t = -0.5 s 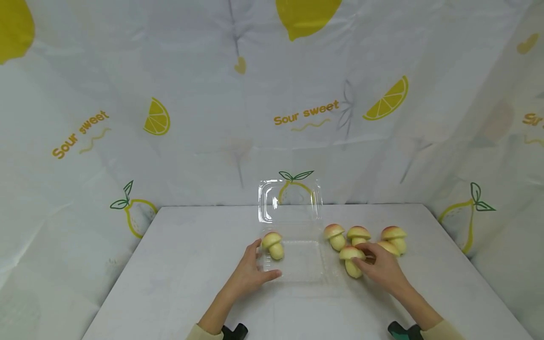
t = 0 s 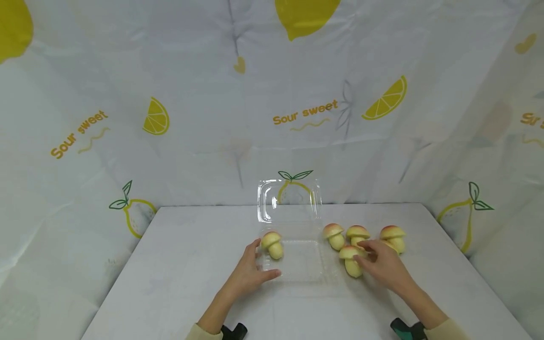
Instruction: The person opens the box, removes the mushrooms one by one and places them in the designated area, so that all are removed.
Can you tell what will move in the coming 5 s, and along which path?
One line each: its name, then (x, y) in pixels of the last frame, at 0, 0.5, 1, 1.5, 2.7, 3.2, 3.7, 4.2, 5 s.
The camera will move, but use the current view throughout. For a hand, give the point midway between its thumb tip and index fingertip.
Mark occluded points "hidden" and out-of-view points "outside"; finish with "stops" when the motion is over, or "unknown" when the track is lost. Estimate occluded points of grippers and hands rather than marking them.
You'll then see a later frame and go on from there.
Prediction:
pale yellow toy mushroom with reddish cap: (273, 246) (273, 246) (273, 246) (273, 246) (273, 246) (273, 245) (274, 246) (278, 242) (294, 240)
right hand: (364, 252) (359, 244) (339, 242) (318, 238) (282, 235) (276, 239) (276, 240) (281, 235) (298, 233)

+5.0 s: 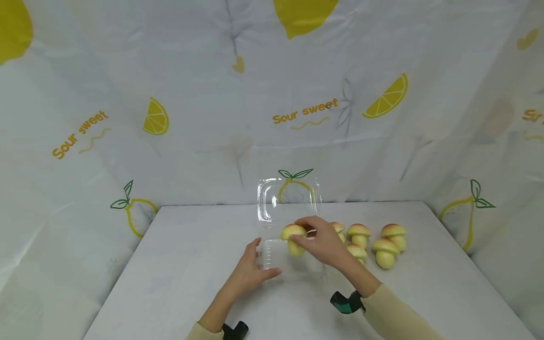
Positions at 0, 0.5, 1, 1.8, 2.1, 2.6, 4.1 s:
pale yellow toy mushroom with reddish cap: (294, 239) (310, 235) (330, 235) (363, 235) (381, 235) (403, 241) (414, 261)
right hand: (298, 232) (317, 228) (337, 229) (374, 228) (390, 228) (415, 233) (428, 250)

